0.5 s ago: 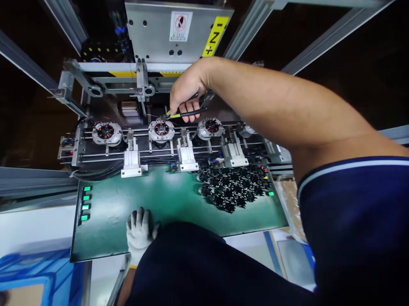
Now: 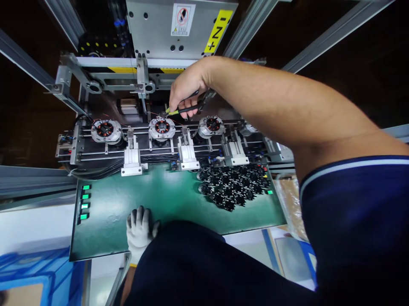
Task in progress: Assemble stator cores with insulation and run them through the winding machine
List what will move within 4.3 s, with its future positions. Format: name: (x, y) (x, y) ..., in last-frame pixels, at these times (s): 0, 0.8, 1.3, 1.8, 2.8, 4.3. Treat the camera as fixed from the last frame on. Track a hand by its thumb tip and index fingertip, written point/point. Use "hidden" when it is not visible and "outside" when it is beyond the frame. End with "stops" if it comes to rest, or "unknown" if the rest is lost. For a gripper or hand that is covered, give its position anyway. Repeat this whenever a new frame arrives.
wire cutters with black and yellow handles: (178, 110) (170, 113) (234, 92) (237, 106) (228, 103) (229, 109)
right hand: (170, 113)/(180, 118) (162, 118)/(176, 122) (222, 95)/(233, 103) (229, 108)/(238, 114) (224, 107)/(225, 111) (218, 118)/(225, 121)

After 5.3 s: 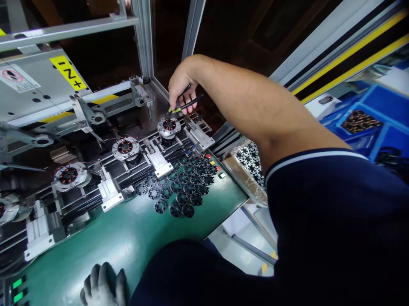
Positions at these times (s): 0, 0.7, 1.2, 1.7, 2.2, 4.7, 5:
wire cutters with black and yellow handles: (179, 106) (176, 105) (175, 110) (173, 112) (164, 153) (155, 226) (144, 238)
copper-wound stator: (1, 209) (1, 209) (1, 209) (1, 209) (1, 209) (96, 260) (87, 263)
left hand: (120, 272)/(106, 262) (120, 272)/(106, 263) (120, 272)/(105, 263) (118, 272)/(104, 263) (115, 271)/(104, 261) (103, 258)/(100, 252) (94, 268)/(91, 258)
right hand: (171, 111)/(180, 114) (170, 113)/(177, 113) (166, 119)/(175, 116) (158, 114)/(174, 108) (165, 155)/(161, 158) (153, 233)/(143, 224) (128, 229)/(117, 222)

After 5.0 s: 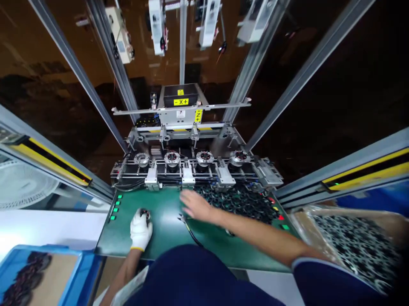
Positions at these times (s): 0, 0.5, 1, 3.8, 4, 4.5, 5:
copper-wound stator: (145, 215) (144, 218) (145, 218) (140, 233) (147, 228) stops
copper-wound stator: (172, 156) (170, 157) (157, 202) (147, 216) stops
copper-wound stator: (239, 156) (239, 156) (239, 156) (237, 158) (237, 157) (240, 157) (196, 189)
left hand: (146, 222)/(146, 215) (146, 226)/(146, 219) (147, 224)/(145, 218) (143, 234)/(141, 234) (150, 229)/(146, 228) stops
right hand: (184, 208)/(179, 200) (171, 165)/(171, 160) (161, 207)/(160, 202) (232, 170)/(233, 165) (239, 161)/(241, 155) (237, 162)/(239, 159) (199, 201)/(199, 199)

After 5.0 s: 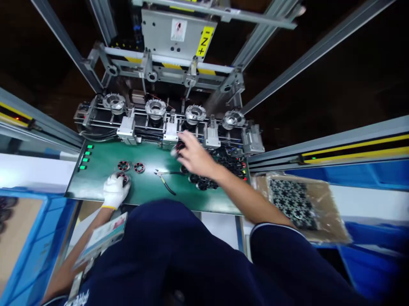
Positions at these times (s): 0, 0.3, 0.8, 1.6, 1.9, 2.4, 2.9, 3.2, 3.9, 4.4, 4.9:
copper-wound stator: (180, 146) (135, 178) stops
unwound stator core with black insulation: hidden hidden (189, 168) (149, 179) (133, 179) (108, 96) (112, 97) stops
unwound stator core with black insulation: hidden hidden hidden hidden hidden hidden hidden hidden hidden (196, 179) (185, 175)
left hand: (129, 181)/(124, 180) (123, 177)/(116, 172) (142, 171)/(138, 161) (153, 180)/(146, 161) (142, 184)/(131, 167) (117, 184)/(112, 177) (118, 185)/(113, 178) (118, 184)/(113, 178) (121, 187)/(117, 184) (125, 185)/(120, 186) (119, 184)/(119, 183)
right hand: (180, 158)/(181, 157) (138, 182)/(136, 182) (186, 176)/(183, 171) (151, 184)/(148, 179) (132, 180)/(137, 182) (113, 101)/(111, 102) (115, 104)/(118, 104) (115, 104)/(118, 105) (123, 144)/(118, 134) (194, 186)/(194, 180) (182, 179)/(181, 181)

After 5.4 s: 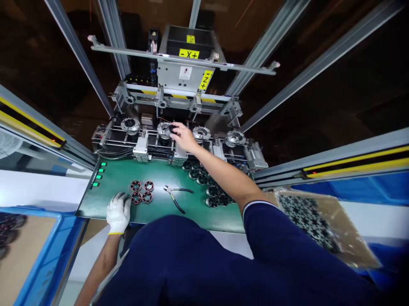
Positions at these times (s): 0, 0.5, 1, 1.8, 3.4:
unwound stator core with black insulation: hidden hidden hidden (214, 199) (202, 129)
right hand: (168, 136)/(167, 137) (167, 131)/(165, 131) (168, 135)/(165, 130) (211, 210)/(211, 204) (202, 133)/(201, 132)

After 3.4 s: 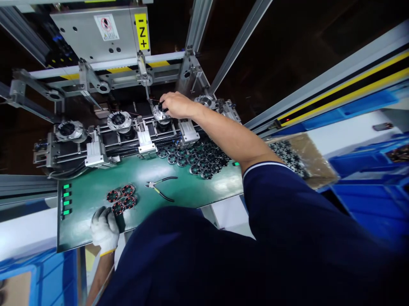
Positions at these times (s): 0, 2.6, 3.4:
right hand: (164, 112)/(164, 111) (217, 92)/(211, 89) (231, 169)/(235, 161)

